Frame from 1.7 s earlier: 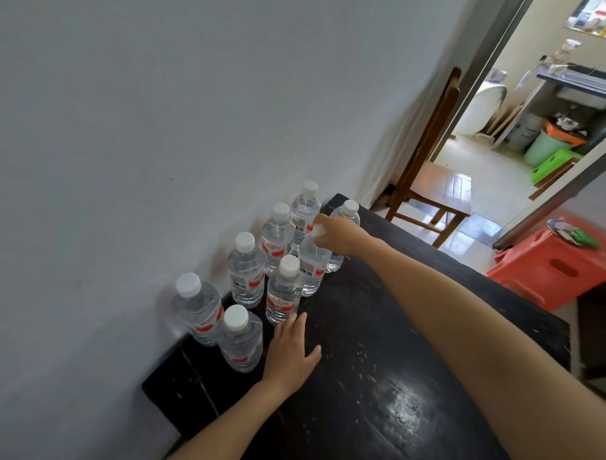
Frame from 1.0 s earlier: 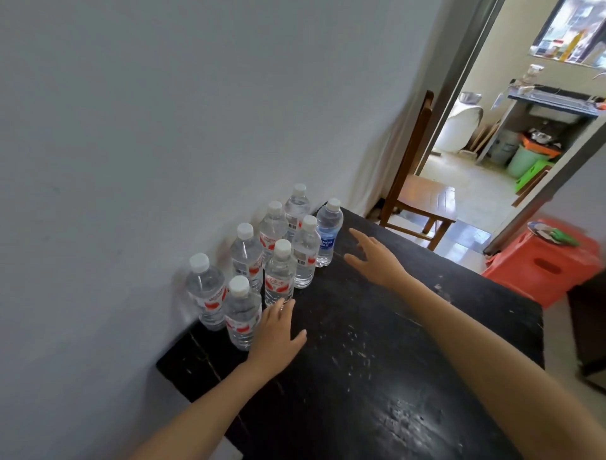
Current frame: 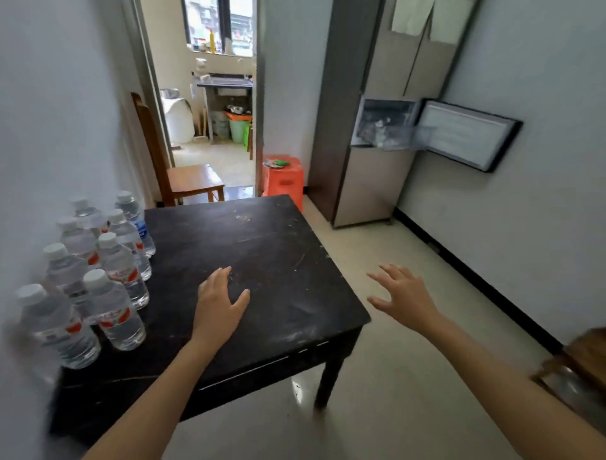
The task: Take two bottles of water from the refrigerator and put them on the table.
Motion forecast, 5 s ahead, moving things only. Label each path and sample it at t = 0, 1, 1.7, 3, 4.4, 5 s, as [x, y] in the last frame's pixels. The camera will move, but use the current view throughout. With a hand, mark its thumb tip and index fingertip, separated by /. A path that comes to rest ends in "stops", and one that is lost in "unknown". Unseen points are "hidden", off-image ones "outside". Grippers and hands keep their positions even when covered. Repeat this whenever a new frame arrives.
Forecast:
left hand: [245, 291]/[228, 267] [598, 346]/[566, 306] outside [530, 192]/[514, 180] [413, 131]/[404, 126] [400, 128]/[393, 124]
right hand: [366, 294]/[366, 268] outside outside [583, 196]/[574, 182] [445, 130]/[441, 124] [426, 129]/[424, 125]

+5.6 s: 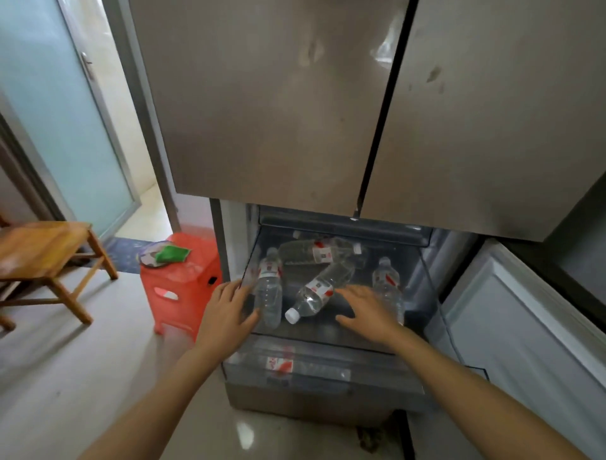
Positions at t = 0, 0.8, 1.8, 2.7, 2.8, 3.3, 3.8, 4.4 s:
clear water bottle with red label: [320, 289] [324, 291] [353, 300] [353, 301] [353, 301] [353, 301] [351, 305] [363, 242]
clear water bottle with red label: [298, 368] [298, 368] [298, 365] [280, 307] [288, 309] [286, 320] [284, 301] [225, 241]
left hand: [261, 308]/[250, 286] [256, 323]/[252, 332] [255, 352]/[255, 346] [285, 286]/[292, 274] [298, 298]/[299, 277] [308, 324]/[274, 285] [300, 299]/[275, 266] [239, 234]/[204, 190]
right hand: [334, 314]/[332, 284] [316, 304]/[303, 285] [342, 302]/[364, 272] [342, 303]/[362, 272] [341, 302]/[362, 273] [340, 304]/[362, 274] [339, 304]/[357, 274] [348, 241]/[376, 195]

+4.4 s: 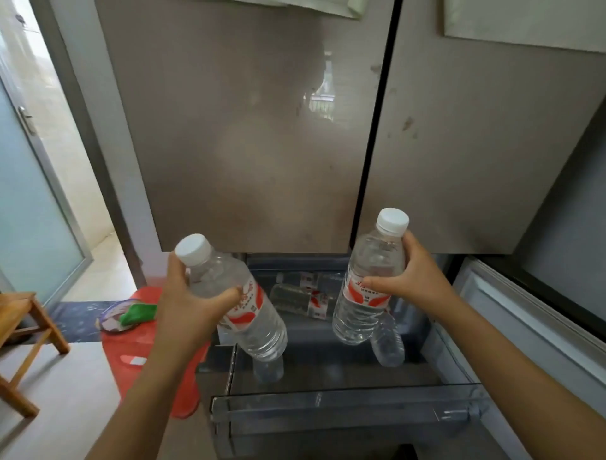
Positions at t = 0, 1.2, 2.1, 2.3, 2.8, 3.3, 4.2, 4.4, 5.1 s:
clear water bottle with red label: [369, 279] outside hidden hidden hidden hidden hidden hidden hidden
clear water bottle with red label: [237, 300] outside hidden hidden hidden hidden hidden hidden hidden
left hand: [247, 290]/[205, 249] outside unknown
right hand: [357, 280]/[376, 233] outside unknown

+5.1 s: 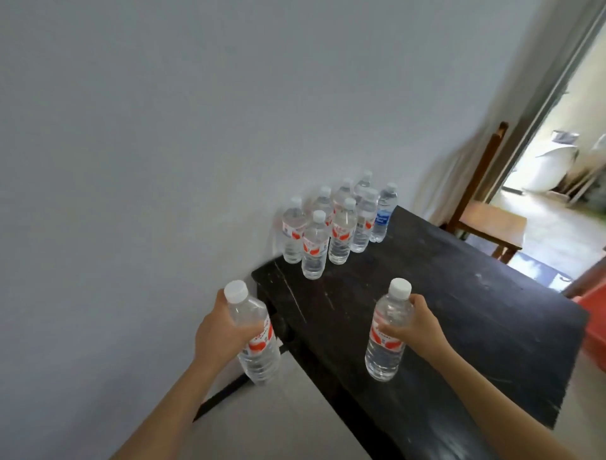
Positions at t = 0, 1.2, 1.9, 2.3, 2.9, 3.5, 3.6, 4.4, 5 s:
clear water bottle with red label: [389, 332] [370, 244] [372, 241] [372, 241] [372, 241] [372, 241] [372, 241] [372, 241] hidden
clear water bottle with red label: [253, 333] [296, 272] [338, 268] [349, 262] [345, 260] [345, 265] [345, 265] [345, 265] hidden
left hand: [263, 310]/[238, 290] [311, 264]/[299, 241] [353, 260]/[345, 240] [360, 266]/[355, 241] [310, 262]/[309, 245] [297, 259]/[298, 239] [300, 259]/[303, 239] [317, 370]/[346, 327] outside
right hand: [379, 326]/[399, 300] [361, 239]/[380, 227] [351, 222]/[357, 213] [348, 234]/[351, 227] [350, 236]/[354, 225] [345, 240]/[362, 218] [349, 245]/[369, 223] outside unknown

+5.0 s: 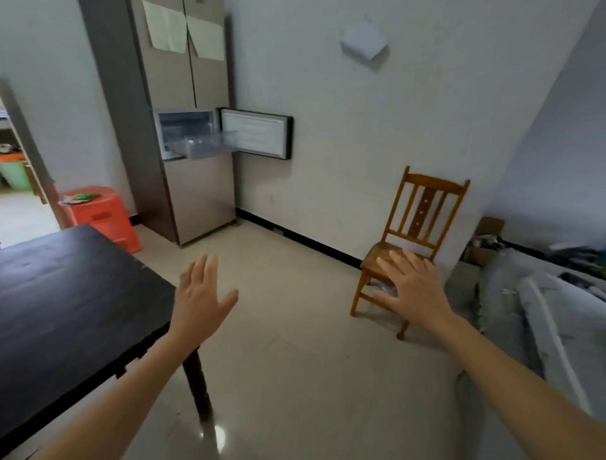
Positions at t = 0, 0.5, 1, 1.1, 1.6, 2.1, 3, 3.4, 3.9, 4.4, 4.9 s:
left hand: [235, 287]/[212, 253] [328, 229]/[308, 207] [364, 202]/[347, 185] [365, 196]/[348, 178] [324, 183]/[309, 167] [296, 156]/[282, 144] [258, 134]/[245, 126] [232, 126]/[221, 120] [214, 127]/[202, 120] [203, 130]/[193, 131] [192, 136]/[184, 141]
right hand: [369, 287]/[376, 255] [427, 232]/[430, 208] [432, 207]/[430, 189] [428, 198]/[425, 180] [374, 177]/[369, 162] [336, 152]/[333, 141] [281, 133]/[277, 125] [258, 124]/[253, 116] [232, 124]/[227, 118] [216, 130]/[212, 126] [207, 137]/[207, 137]

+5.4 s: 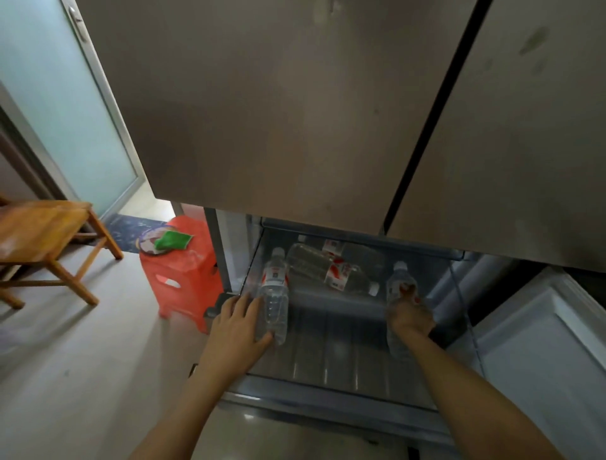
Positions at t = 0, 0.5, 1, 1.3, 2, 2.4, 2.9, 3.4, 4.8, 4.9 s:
clear water bottle with red label: [402, 309] [397, 341] [400, 342] [400, 339] [416, 335] [415, 337] [376, 286] [244, 298] hidden hidden
clear water bottle with red label: [275, 296] [275, 294] [276, 292] [276, 307] [292, 308] [304, 303] [205, 256] [12, 345] hidden hidden
left hand: [273, 329]/[258, 295] [310, 309]/[288, 278] [295, 306]/[269, 268] [296, 316]/[267, 277] [313, 304]/[293, 286] [322, 328]/[314, 271] [232, 279]/[195, 224] [66, 359]/outside unknown
right hand: [394, 300]/[410, 296] [378, 339]/[408, 300] [376, 339]/[406, 300] [382, 330]/[408, 290] [396, 329]/[444, 287] [394, 333]/[439, 283] [349, 293]/[410, 208] [219, 314]/[234, 206] unknown

